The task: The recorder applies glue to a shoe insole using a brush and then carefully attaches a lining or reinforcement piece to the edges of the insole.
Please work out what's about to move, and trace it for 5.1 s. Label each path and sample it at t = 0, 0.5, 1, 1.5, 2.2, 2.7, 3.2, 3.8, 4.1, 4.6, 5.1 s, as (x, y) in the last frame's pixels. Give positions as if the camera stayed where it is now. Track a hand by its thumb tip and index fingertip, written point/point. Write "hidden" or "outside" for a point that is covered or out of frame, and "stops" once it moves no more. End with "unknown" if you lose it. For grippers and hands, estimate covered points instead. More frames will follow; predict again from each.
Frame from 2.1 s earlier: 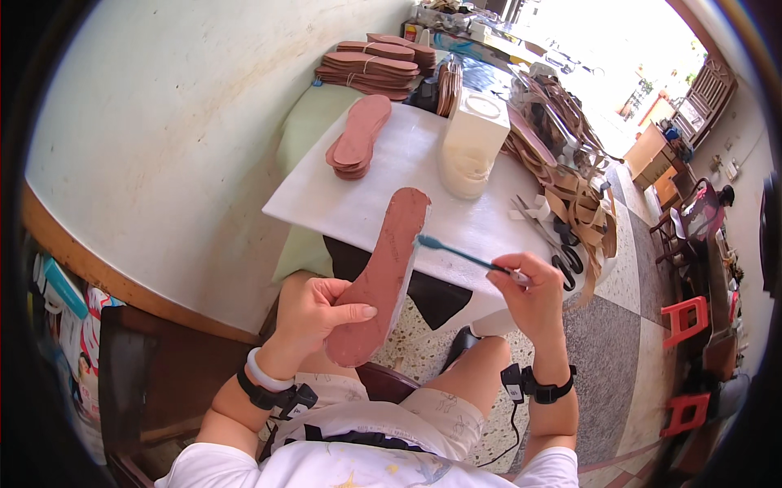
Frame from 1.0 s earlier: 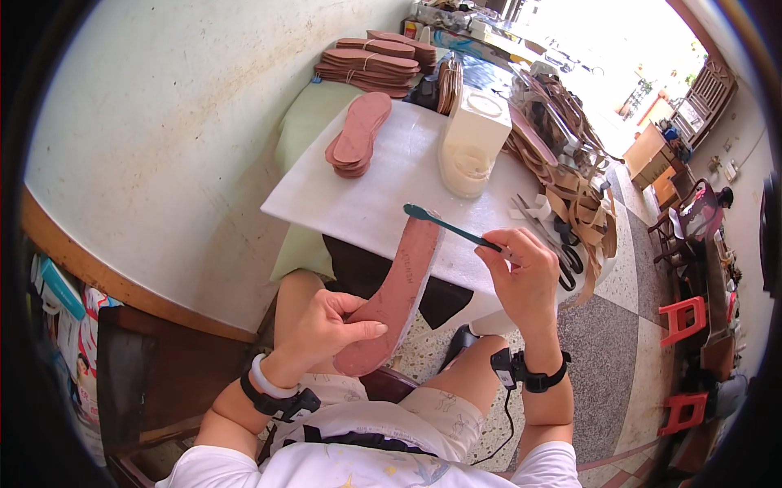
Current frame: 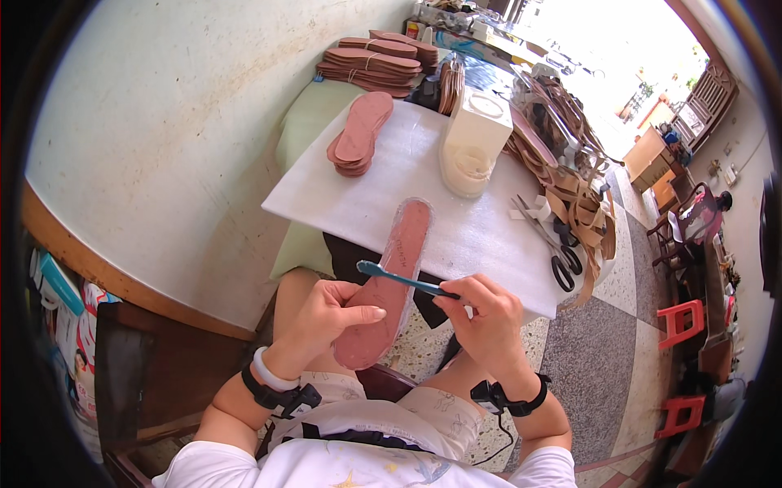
pink shoe insole: (391, 288) (408, 325) (408, 345) (377, 279) (378, 309) (383, 318) (378, 308) (368, 296) (374, 300) (342, 288) (338, 289)
teal and white toothbrush: (418, 284) (491, 216) (495, 241) (507, 274) (474, 293) (464, 268) (460, 288) (436, 328) (506, 230) (494, 196) (495, 205)
left hand: (381, 314)/(385, 306) (380, 347)/(387, 338) (331, 287)/(375, 315) (294, 291)/(351, 253) (380, 305)/(378, 288) (390, 319)/(395, 303) (385, 306)/(389, 292) (375, 285)/(377, 271) (381, 294)/(387, 279) (346, 282)/(344, 265) (342, 284)/(338, 266)
right hand: (443, 298)/(450, 291) (473, 277)/(490, 228) (479, 299)/(483, 255) (461, 307)/(481, 290) (494, 308)/(492, 297) (484, 277)/(486, 267) (480, 296)/(484, 285) (465, 332)/(467, 319) (519, 257)/(524, 246) (500, 220)/(500, 211) (575, 237)/(581, 234)

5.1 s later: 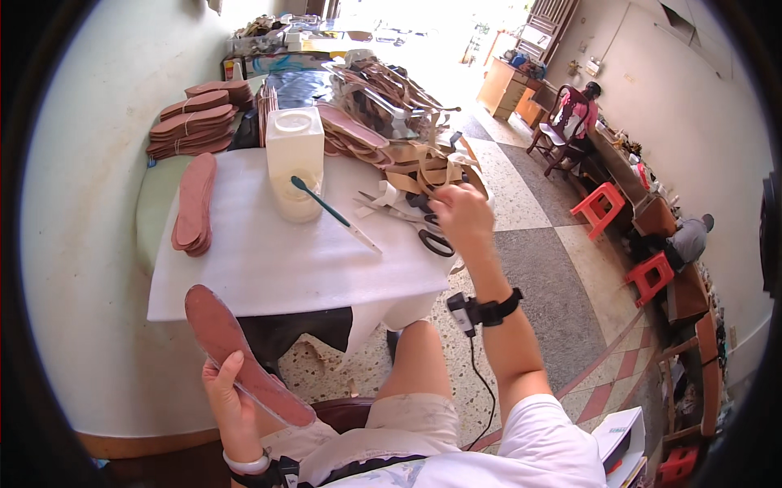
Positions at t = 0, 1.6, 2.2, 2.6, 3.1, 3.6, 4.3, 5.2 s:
pink shoe insole: (241, 364) (247, 363) (258, 361) (259, 364) (260, 362) (252, 359) (258, 351) (334, 335)
tan edging strip: hidden (497, 123) (553, 185) (485, 110) hidden hidden hidden hidden
tan edging strip: hidden hidden hidden hidden hidden (486, 161) (522, 207) (445, 296)
left hand: (240, 358)/(229, 343) (241, 356)/(231, 345) (253, 354)/(241, 341) (257, 357)/(247, 341) (259, 356)/(248, 340) (252, 359)/(242, 343) (252, 348)/(244, 331) (339, 343)/(341, 320)
right hand: (435, 202)/(441, 196) (512, 128)/(508, 118) (558, 142)/(550, 137) (490, 134)/(490, 117) (460, 210)/(458, 183) (488, 148)/(482, 129) (525, 176)/(522, 156) (450, 320)/(436, 314)

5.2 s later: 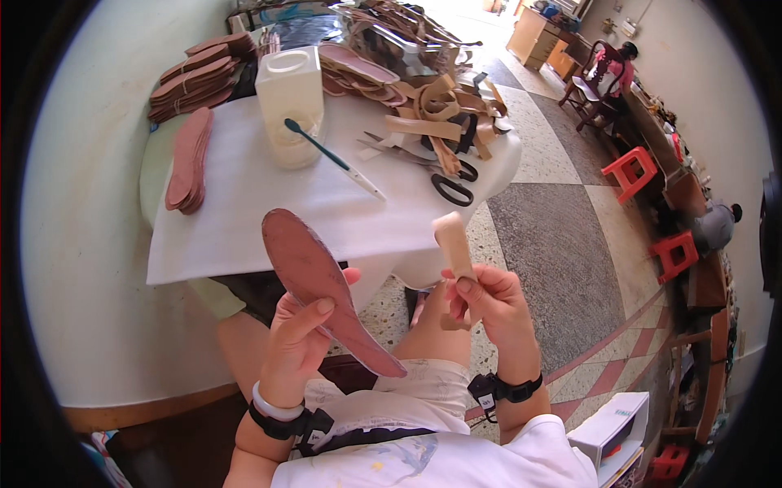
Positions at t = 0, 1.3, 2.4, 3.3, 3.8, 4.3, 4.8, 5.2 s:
pink shoe insole: (323, 296) (199, 316) (288, 318) (309, 320) (307, 323) (305, 327) (295, 334) (291, 331)
tan edging strip: (457, 254) (354, 322) (513, 337) (353, 321) (350, 328) (337, 324) (330, 339) (327, 331)
left hand: (328, 306)/(332, 278) (171, 296)/(176, 276) (294, 320)/(290, 303) (323, 328)/(318, 310) (324, 329)/(320, 312) (320, 331)/(318, 314) (308, 327)/(306, 311) (299, 320)/(291, 306)
right hand: (461, 283)/(445, 274) (470, 322)/(468, 325) (486, 299)/(477, 290) (349, 301)/(345, 296) (340, 307)/(335, 304) (332, 313)/(330, 310) (323, 318)/(323, 316) (324, 320)/(322, 315)

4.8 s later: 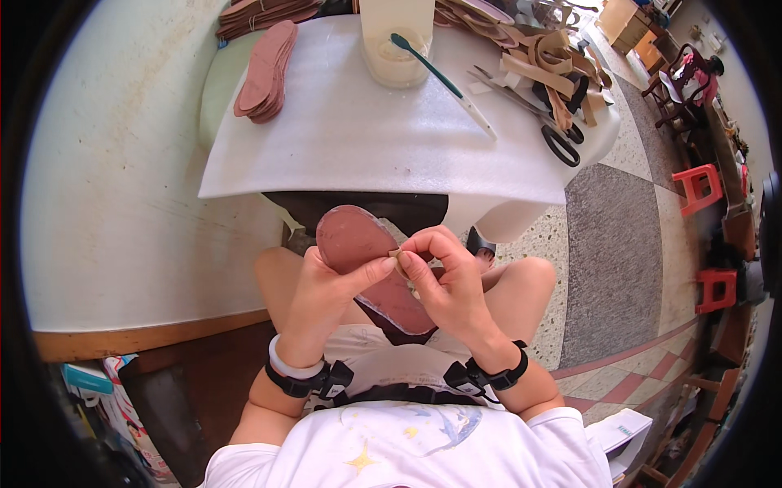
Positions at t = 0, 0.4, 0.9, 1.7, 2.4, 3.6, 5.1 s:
pink shoe insole: (371, 268) (367, 265) (366, 264) (364, 268) (360, 267) (340, 257) (322, 245)
tan edging strip: (409, 281) (408, 271) (400, 270) (395, 279) (390, 281) (384, 273) (372, 267)
left hand: (389, 263)/(389, 245) (379, 253)/(373, 236) (374, 252)/(365, 232) (384, 253)/(356, 211) (376, 245)/(356, 220) (355, 249)/(341, 230) (343, 236)/(323, 215)
right hand: (405, 256)/(405, 253) (407, 257)/(404, 251) (402, 267)/(398, 257) (397, 276)/(397, 270) (396, 282)/(396, 276) (407, 286)/(406, 270) (415, 304)/(398, 269)

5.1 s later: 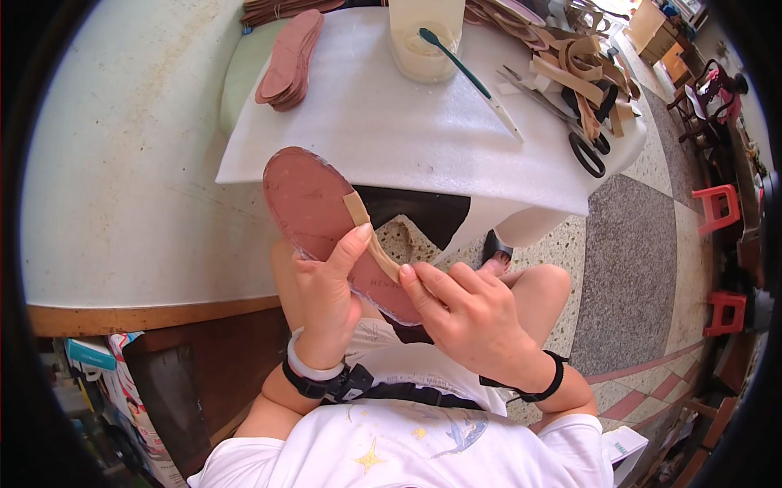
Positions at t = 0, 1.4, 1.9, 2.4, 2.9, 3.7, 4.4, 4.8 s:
pink shoe insole: (338, 239) (377, 235) (341, 235) (319, 302) (321, 346) (327, 236) (332, 228) (335, 220)
tan edging strip: (389, 265) (407, 264) (396, 275) (396, 318) (392, 335) (385, 263) (384, 250) (388, 247)
left hand: (361, 231)/(342, 208) (402, 277)/(405, 255) (380, 269)/(375, 252) (376, 326)/(364, 304) (386, 350)/(362, 335) (358, 244)/(337, 214) (345, 227)/(342, 215) (351, 221)/(350, 209)
right hand: (429, 305)/(415, 269) (415, 282)/(414, 282) (430, 287)/(428, 285) (418, 308)/(416, 304) (425, 322)/(431, 319) (437, 279)/(444, 276) (451, 275)/(446, 267) (454, 271)/(444, 267)

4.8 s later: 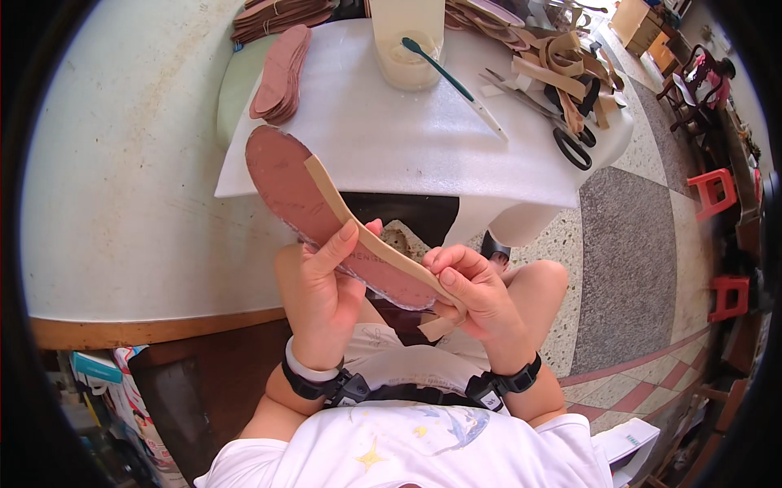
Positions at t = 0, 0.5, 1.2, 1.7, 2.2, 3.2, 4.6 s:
pink shoe insole: (330, 226) (347, 208) (345, 201) (350, 272) (384, 292) (415, 277) (423, 289)
tan edging strip: (381, 249) (404, 252) (392, 230) (424, 284) (456, 279) (429, 243) (432, 230)
left hand: (345, 226)/(344, 215) (390, 244)/(378, 219) (386, 250)/(378, 209) (430, 296)/(434, 275) (436, 287)/(439, 276) (416, 254)/(418, 245) (421, 226)/(432, 230)
right hand: (447, 269)/(437, 266) (416, 264)/(419, 259) (424, 258)/(419, 265) (443, 287)/(451, 281) (477, 263)/(477, 285) (461, 245)/(457, 261) (452, 242)/(448, 244)

